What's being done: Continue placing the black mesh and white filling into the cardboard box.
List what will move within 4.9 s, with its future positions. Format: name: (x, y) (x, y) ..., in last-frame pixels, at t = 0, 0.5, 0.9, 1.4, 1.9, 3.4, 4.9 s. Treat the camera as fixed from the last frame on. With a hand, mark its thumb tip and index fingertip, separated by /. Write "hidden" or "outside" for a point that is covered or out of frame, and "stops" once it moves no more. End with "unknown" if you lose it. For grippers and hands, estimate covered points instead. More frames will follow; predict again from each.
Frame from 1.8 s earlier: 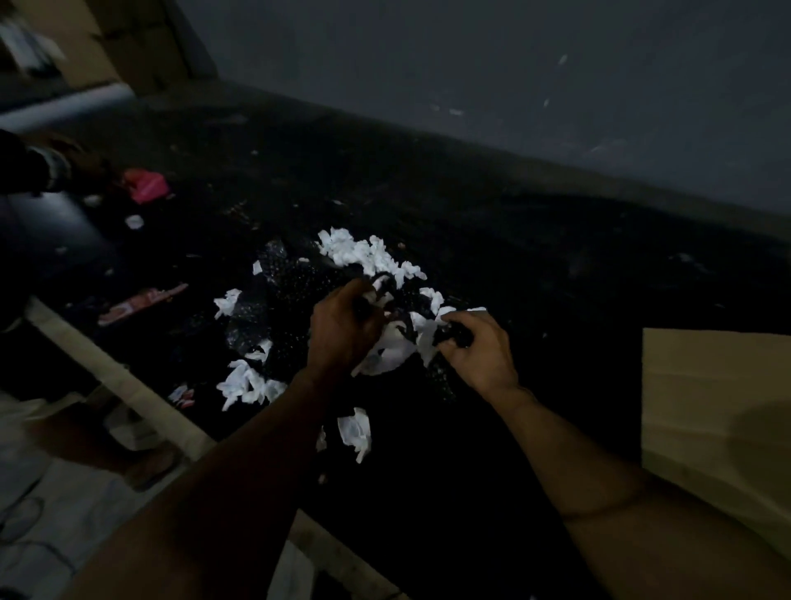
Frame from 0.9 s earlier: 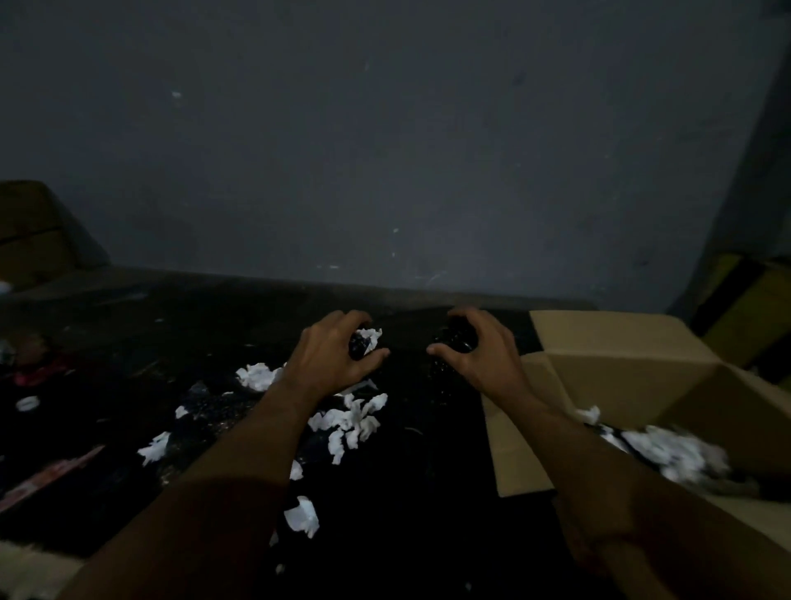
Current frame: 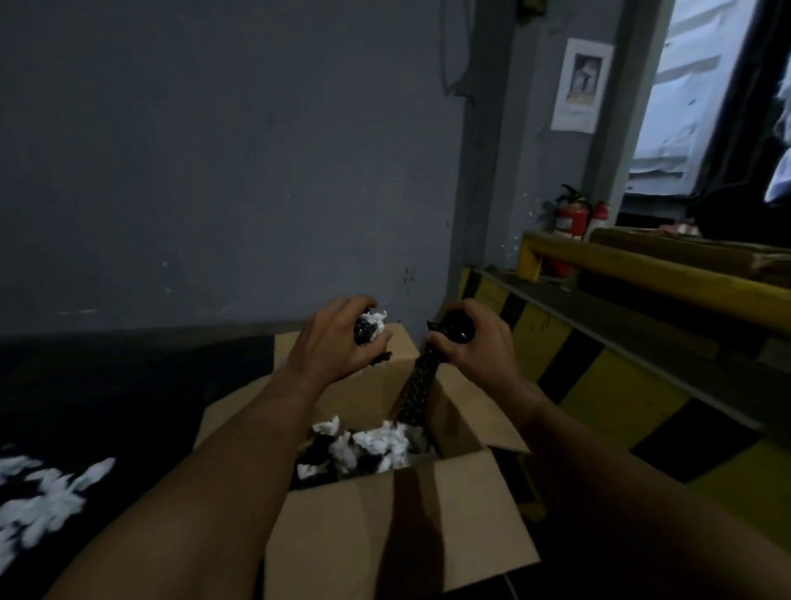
wad of black mesh and white paper: (370, 327) (377, 367) (351, 381) (349, 391) (345, 412) hidden hidden
black mesh strip: (450, 333) (429, 365) (396, 381) (388, 388) (375, 401) hidden hidden
left hand: (387, 334)/(373, 309) (387, 373)/(371, 356) (362, 387)/(349, 373) (362, 399)/(347, 389) (345, 375)/(340, 372) outside outside
right hand: (424, 334)/(445, 314) (412, 368)/(424, 350) (380, 386)/(391, 374) (374, 388)/(384, 387) (384, 374)/(386, 374) outside outside

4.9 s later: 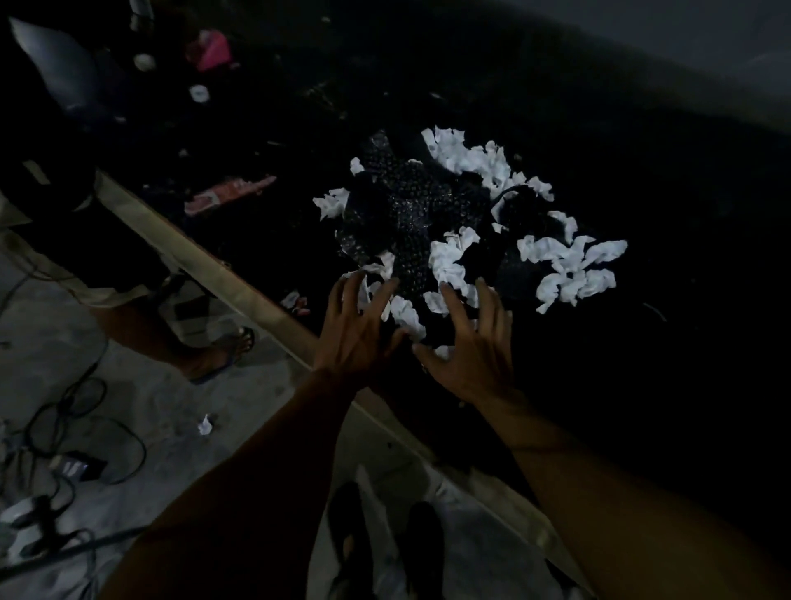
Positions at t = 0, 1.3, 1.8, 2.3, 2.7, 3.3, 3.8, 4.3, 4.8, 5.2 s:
wad of white paper and black mesh: (398, 312) (400, 281) (388, 278) (401, 279) (408, 284) (510, 145) outside hidden hidden outside
wad of crumpled white paper: (450, 270) (469, 241) (445, 261) (451, 289) (479, 286) (666, 159) outside hidden hidden outside
left hand: (404, 327)/(388, 283) (411, 295)/(383, 297) (400, 307)/(395, 285) (403, 302)/(401, 279) (415, 290)/(403, 275) (554, 154)/(511, 137) outside unknown
right hand: (414, 342)/(448, 285) (465, 238)/(465, 226) (424, 267)/(430, 255) (442, 290)/(449, 287) (458, 285)/(463, 269) (593, 159)/(615, 129) outside unknown

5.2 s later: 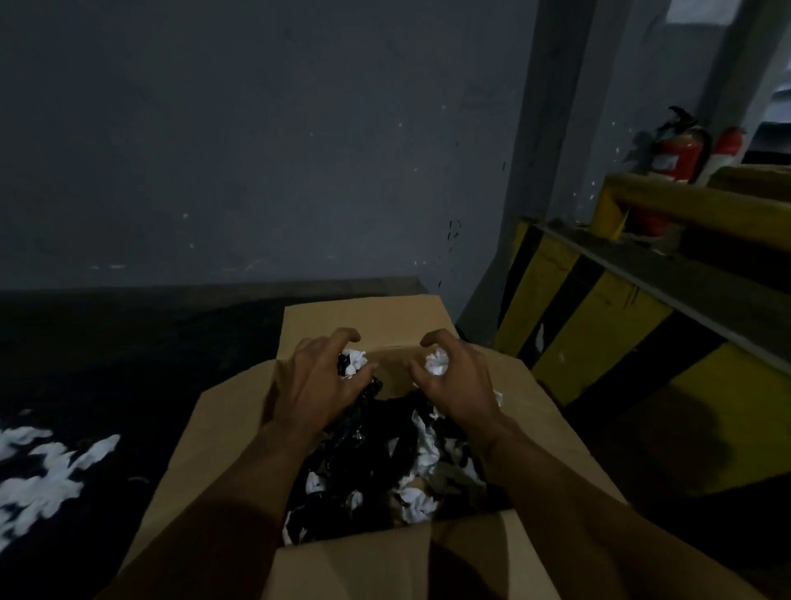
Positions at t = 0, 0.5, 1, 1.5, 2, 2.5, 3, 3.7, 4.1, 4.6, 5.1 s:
wad of white paper and black mesh: (353, 364) (361, 373) (364, 384) (362, 388) hidden hidden hidden hidden hidden hidden hidden
wad of crumpled white paper: (436, 361) (412, 374) (419, 378) (418, 392) (418, 392) hidden hidden hidden hidden hidden hidden
left hand: (373, 363)/(358, 339) (374, 377)/(360, 364) (372, 381)/(359, 378) (356, 359)/(344, 353) (209, 408)/(183, 388) outside outside outside outside outside outside
right hand: (411, 360)/(422, 348) (389, 379)/(403, 371) (411, 371)/(412, 367) (411, 351)/(414, 342) (261, 387)/(276, 365) outside outside outside outside outside outside

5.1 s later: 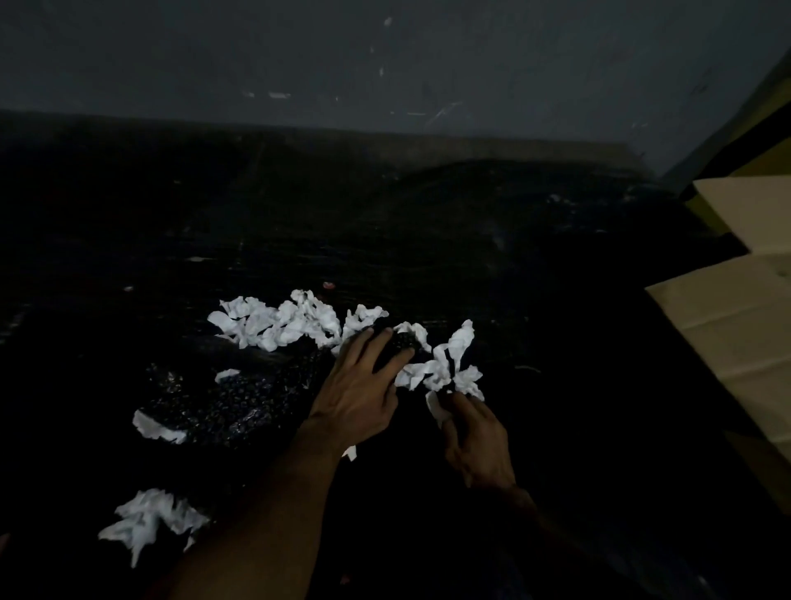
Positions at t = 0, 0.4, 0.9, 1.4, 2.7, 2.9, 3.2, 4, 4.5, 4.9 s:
handful of white paper and black mesh: (395, 351) (405, 354) (414, 338) (398, 343) (418, 302) (421, 311) (404, 262) (400, 253) (484, 214) (714, 313)
handful of crumpled white paper: (445, 369) (465, 348) (448, 341) (434, 358) (460, 314) (457, 319) (445, 282) (464, 269) (587, 220) outside
left hand: (389, 389)/(405, 347) (435, 373)/(420, 325) (405, 363)/(414, 338) (380, 332)/(394, 321) (416, 303)/(407, 300) (414, 316)/(416, 304) (408, 260)/(403, 240) (417, 244)/(401, 243) (519, 212)/(487, 188) (778, 323)/(719, 265)
right hand: (446, 416)/(437, 401) (471, 349)/(477, 368) (458, 342)/(469, 311) (417, 376)/(433, 335) (454, 314)/(464, 301) (449, 313)/(465, 307) (433, 267)/(441, 268) (445, 256)/(457, 244) (574, 206)/(587, 175) outside

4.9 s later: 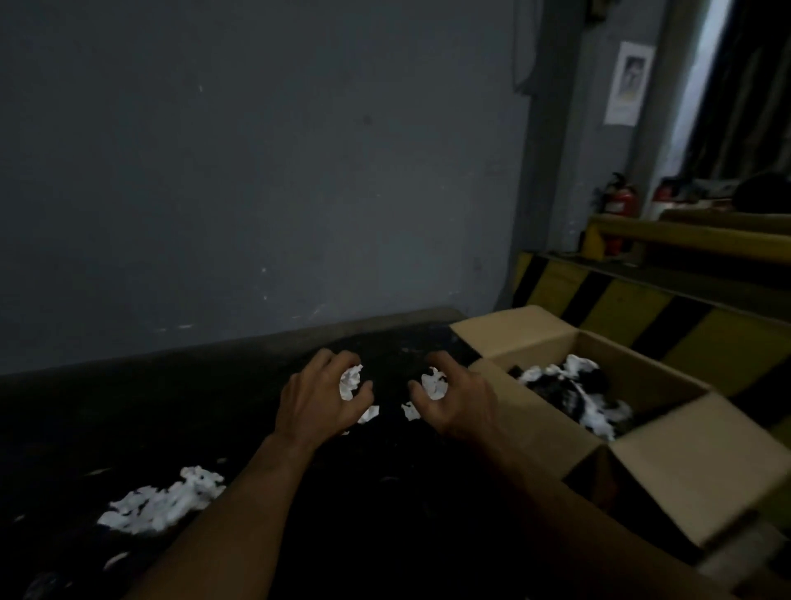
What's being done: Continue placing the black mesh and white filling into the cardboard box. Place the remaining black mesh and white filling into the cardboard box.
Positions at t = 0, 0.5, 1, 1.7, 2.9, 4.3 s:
handful of white paper and black mesh: (353, 387) (538, 363) (653, 312) (586, 303) (586, 362) hidden
handful of crumpled white paper: (431, 386) (636, 378) (743, 321) (644, 304) (610, 354) hidden
left hand: (368, 384)/(358, 368) (563, 368)/(545, 344) (683, 313)/(659, 296) (606, 302)/(589, 291) (603, 366)/(596, 369) (413, 598)/(345, 596)
right hand: (409, 382)/(423, 356) (612, 370)/(624, 353) (724, 315)/(728, 302) (633, 300)/(634, 291) (622, 357)/(617, 361) (443, 503)/(420, 477)

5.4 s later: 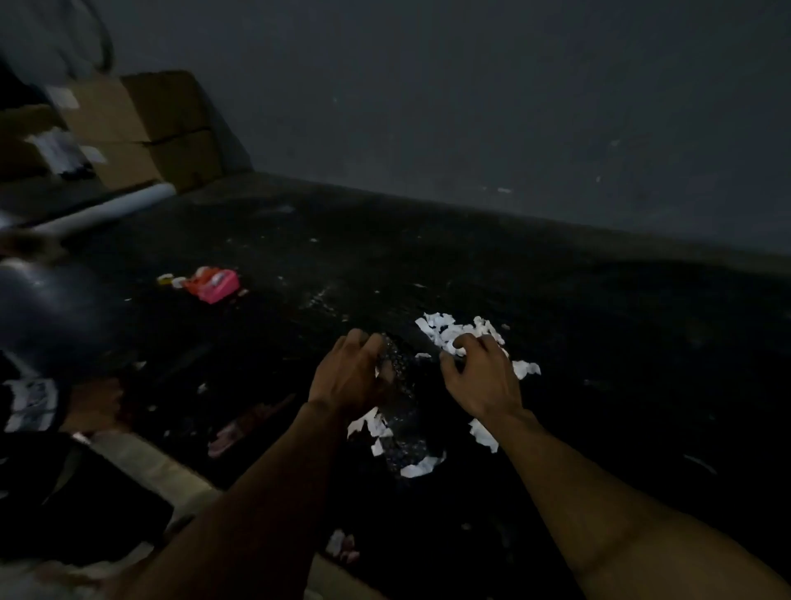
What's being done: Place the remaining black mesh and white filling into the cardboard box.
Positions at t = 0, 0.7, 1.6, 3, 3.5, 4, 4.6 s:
bunch of black mesh with white paper: (414, 402) (414, 402) (442, 394) (443, 404) (446, 401) (463, 313) (513, 256)
left hand: (389, 360)/(382, 346) (360, 433)/(370, 416) (408, 381)/(409, 347) (399, 389)/(414, 375) (405, 393)/(404, 377) (419, 288)/(409, 280) (441, 236)/(437, 212)
right hand: (444, 352)/(455, 344) (379, 447)/(403, 430) (447, 416)/(451, 411) (433, 419)/(444, 399) (436, 413)/(454, 405) (454, 308)/(472, 319) (490, 263)/(534, 236)

